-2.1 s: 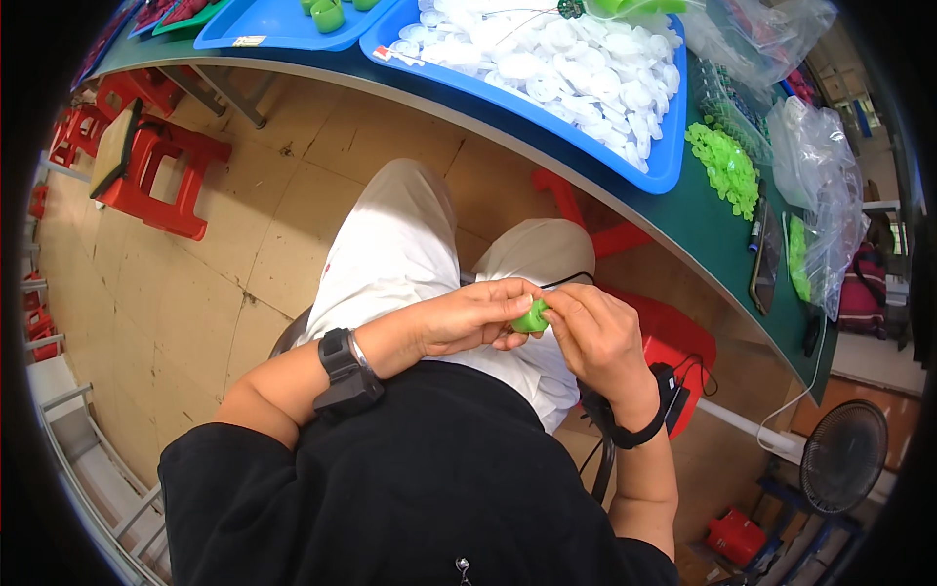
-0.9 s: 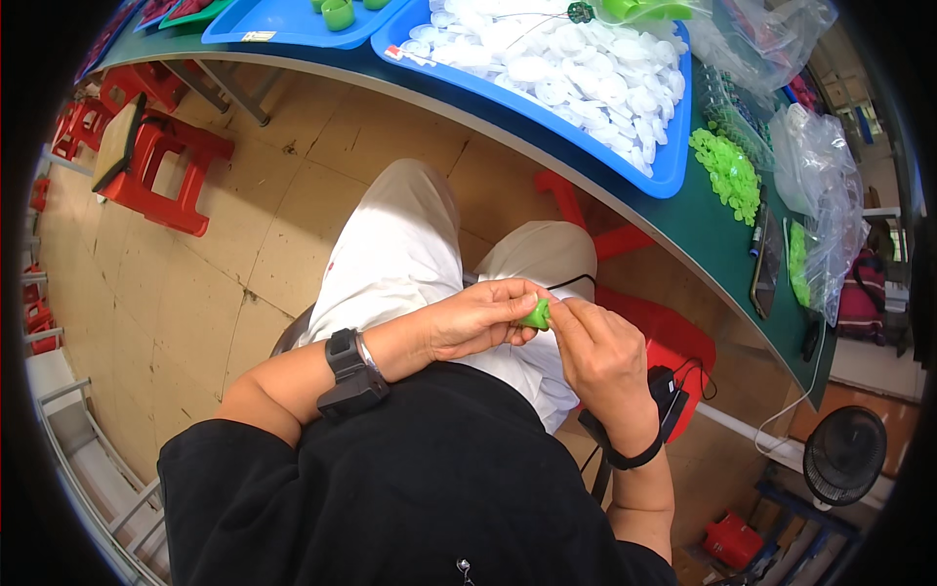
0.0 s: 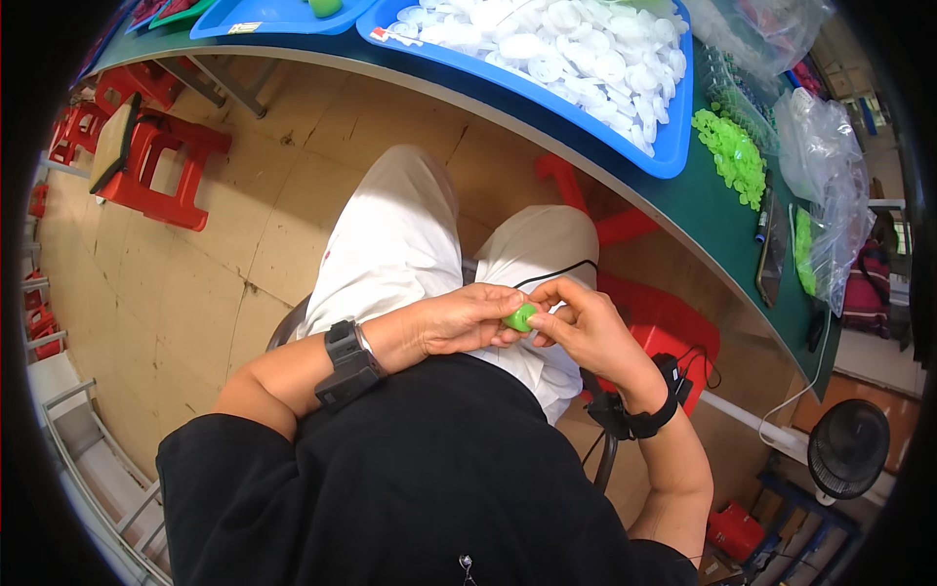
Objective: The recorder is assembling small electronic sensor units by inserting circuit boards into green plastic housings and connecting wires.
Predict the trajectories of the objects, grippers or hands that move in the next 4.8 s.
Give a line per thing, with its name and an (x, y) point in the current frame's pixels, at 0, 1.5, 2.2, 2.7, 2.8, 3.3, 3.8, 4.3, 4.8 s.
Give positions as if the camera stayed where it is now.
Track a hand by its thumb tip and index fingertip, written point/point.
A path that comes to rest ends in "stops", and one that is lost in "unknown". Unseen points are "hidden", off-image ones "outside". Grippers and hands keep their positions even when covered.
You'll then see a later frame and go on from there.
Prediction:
green plastic housing: (521, 318) (516, 308) (521, 324) (507, 340) (506, 341) (508, 311) (503, 319) (303, 2) (291, 1)
left hand: (521, 292)/(537, 320) (518, 283)/(533, 309) (525, 296)/(539, 321) (520, 316)/(525, 342) (520, 315)/(523, 340) (511, 285)/(521, 311) (512, 292)/(515, 322) (326, 11)/outside outside
right hand: (533, 318)/(535, 305) (529, 327)/(536, 314) (535, 331)/(542, 327) (516, 344)/(529, 337) (513, 344)/(521, 336) (530, 319)/(531, 307) (527, 328)/(523, 322) (635, 258)/(639, 247) (677, 97)/(675, 83)

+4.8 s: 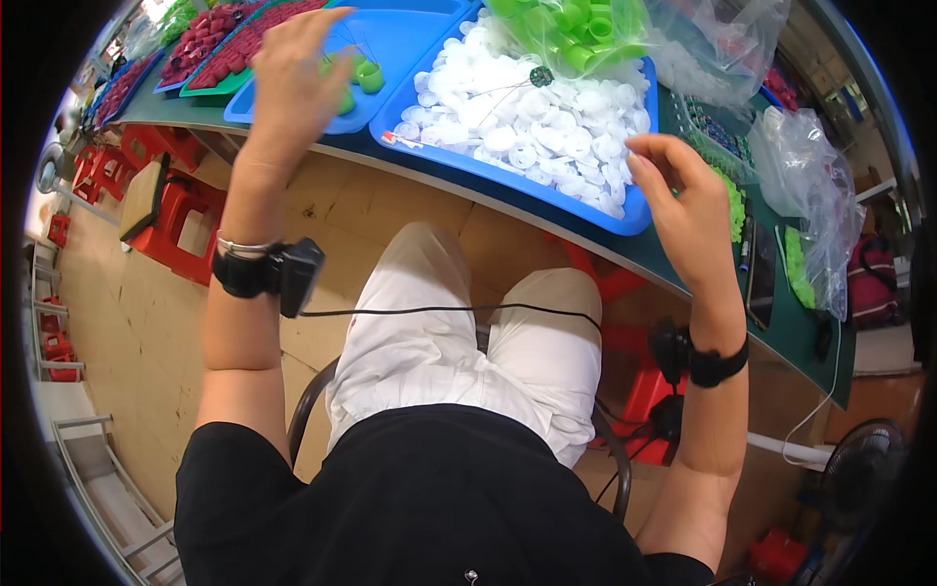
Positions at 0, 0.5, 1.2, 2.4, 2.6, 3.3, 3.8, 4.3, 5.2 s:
green plastic housing: hidden hidden hidden (599, 46) (582, 229) (546, 335) (552, 342) (551, 347) (552, 362)
small round circuit board with wires: (540, 76) (555, 75) (617, 117) (634, 234) (606, 311) (563, 343) hidden hidden hidden
white plastic disc: hidden hidden (611, 114) (628, 231) (600, 310) (562, 337) (552, 347) (548, 350) (548, 361)
left hand: (342, 49)/(346, 10) (578, 29)/(580, 23) (574, 67)/(583, 60) (583, 43)/(610, 35) (583, 235)/(607, 203) (548, 354)/(565, 320) (552, 368)/(569, 322) (547, 369)/(568, 331) (546, 381)/(564, 346)
right hand: (636, 162)/(635, 148) (568, 74)/(566, 70) (623, 114)/(614, 101) (656, 240)/(649, 221) (621, 322)/(625, 294) (573, 346)/(571, 333) (572, 348)/(567, 332) (568, 348)/(561, 332) (564, 355)/(553, 337)

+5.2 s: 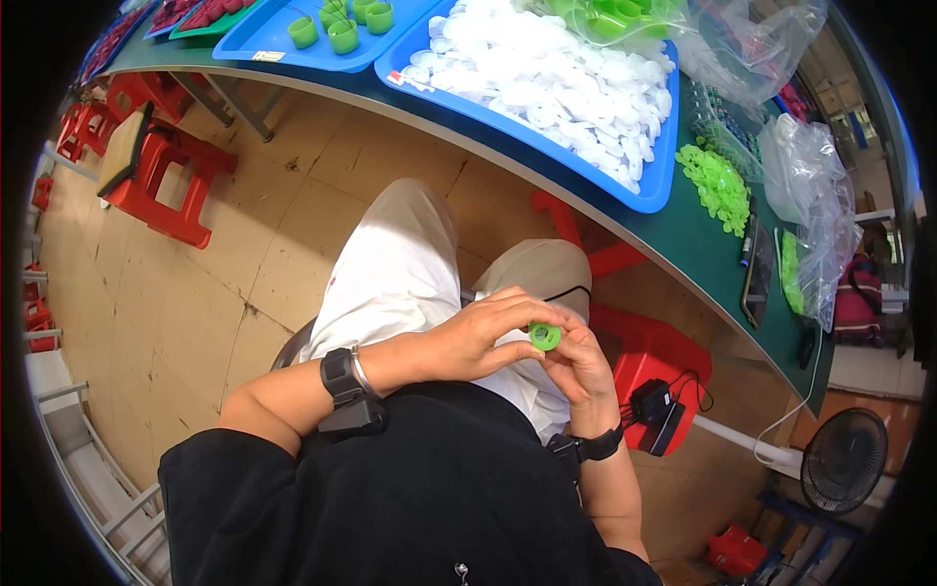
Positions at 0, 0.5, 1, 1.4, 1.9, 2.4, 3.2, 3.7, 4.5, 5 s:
green plastic housing: (545, 335) (541, 336) (546, 341) (538, 338) (533, 327) (511, 293) (532, 315) (530, 313) stops
left hand: (539, 356)/(561, 320) (535, 354)/(558, 321) (534, 356)/(558, 325) (535, 357)/(555, 322) (534, 348)/(552, 312) (505, 270)/(518, 287) (539, 327)/(545, 306) (534, 326)/(542, 300) (516, 292)/(532, 312) (510, 290)/(526, 310)
right hand: (556, 330)/(545, 309) (559, 331)/(543, 305) (560, 336)/(543, 301) (553, 333)/(536, 307) (559, 331)/(535, 299) (730, 226)/(735, 227) (568, 308)/(571, 302) (551, 323)/(554, 313) (549, 331)/(551, 319) (541, 335)/(543, 321)

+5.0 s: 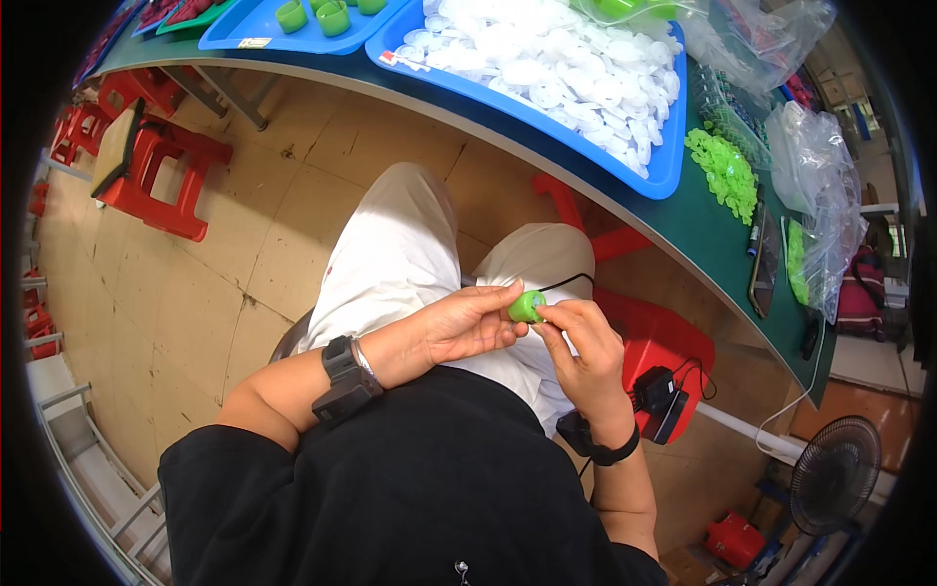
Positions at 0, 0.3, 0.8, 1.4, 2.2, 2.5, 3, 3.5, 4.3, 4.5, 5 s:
left hand: (512, 277)/(528, 298) (516, 288)/(527, 306) (517, 288)/(526, 302) (521, 295)/(525, 308) stops
right hand: (544, 324)/(547, 311) (545, 327)/(550, 316) (538, 329)/(543, 319) (555, 316)/(557, 306) (547, 318)/(550, 308) (545, 320)/(547, 308) (544, 318)/(542, 308) (548, 309)/(539, 291) (538, 304)/(519, 291) (552, 310)/(542, 295) (536, 320)/(538, 318)

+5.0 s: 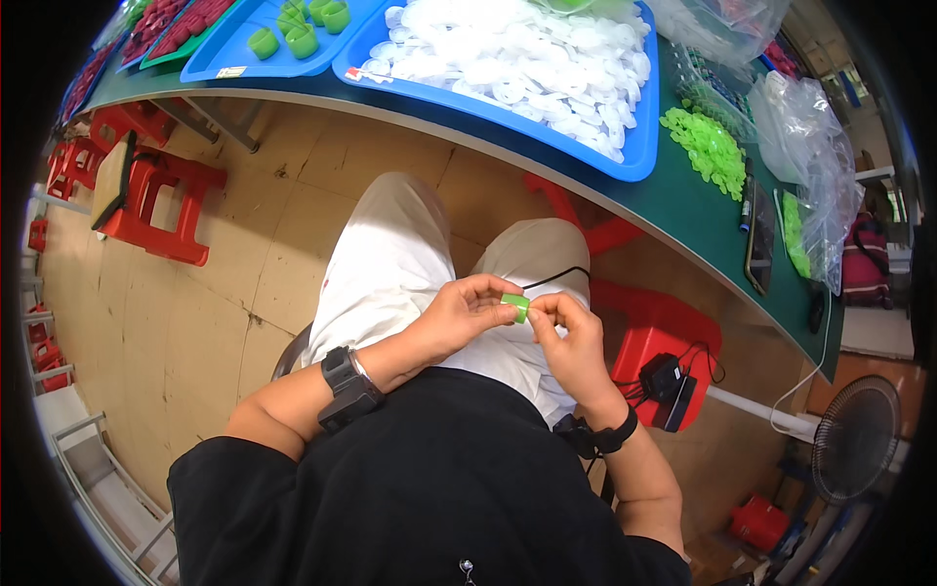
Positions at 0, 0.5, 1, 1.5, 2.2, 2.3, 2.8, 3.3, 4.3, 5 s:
green plastic housing: (514, 308) (486, 185) (327, 12) (336, 11) (353, 9) stops
circuit board strip with wires: hidden hidden hidden hidden hidden hidden (740, 87) (723, 169) (581, 341) (584, 323)
white plastic disc: hidden hidden hidden hidden hidden hidden hidden (594, 56) hidden (544, 335)
left hand: (514, 310)/(521, 295) (485, 195)/(491, 158) (333, 26)/(333, 12) outside (562, 72)/(579, 57) (565, 72)/(579, 59) (570, 66)/(578, 56) (593, 69)/(595, 53) (563, 350)/(591, 328) (562, 354)/(556, 340)
right hand: (532, 316)/(534, 314) (559, 284)/(547, 282) (576, 299)/(575, 292) (760, 250)/(754, 243) (704, 74)/(707, 79) (711, 78)/(713, 84) (740, 74)/(743, 68) (739, 195)/(735, 163) (599, 338)/(594, 306) (581, 339)/(589, 321)

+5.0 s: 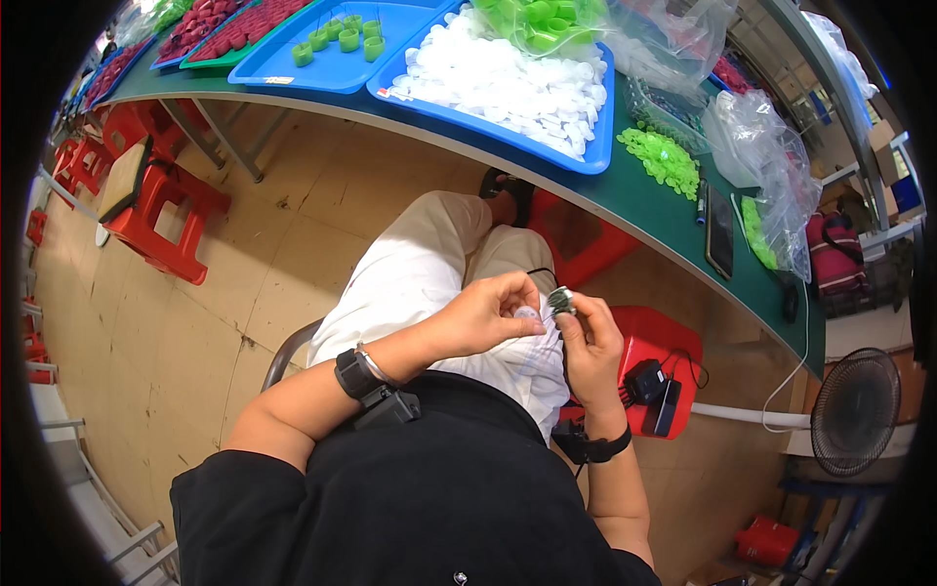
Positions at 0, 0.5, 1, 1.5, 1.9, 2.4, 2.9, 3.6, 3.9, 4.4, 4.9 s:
circuit board strip with wires: (561, 302) (553, 311) (546, 312) (541, 306) (560, 303) (610, 272) (652, 245) (720, 311) (728, 280) (678, 233) (704, 282)
white plastic disc: (526, 314) (530, 293) (519, 286) (525, 286) (534, 231) (542, 317) hidden hidden hidden hidden hidden
left hand: (543, 329)/(537, 318) (535, 307)/(542, 285) (533, 295)/(541, 283) (527, 282)/(535, 276) (532, 224)/(539, 218) (544, 301)/(550, 301) (557, 422)/(558, 424) (595, 390)/(602, 374) (661, 428)/(656, 413) (658, 388)/(650, 395) (652, 284)/(657, 267)
right hand: (560, 317)/(565, 300) (558, 319)/(555, 307) (548, 321)/(551, 304) (541, 321)/(547, 302) (566, 305)/(559, 292) (628, 264)/(613, 251) (678, 240)/(664, 228) (739, 307)/(726, 291) (764, 269)/(753, 258) (673, 245)/(682, 238) (718, 273)/(703, 260)

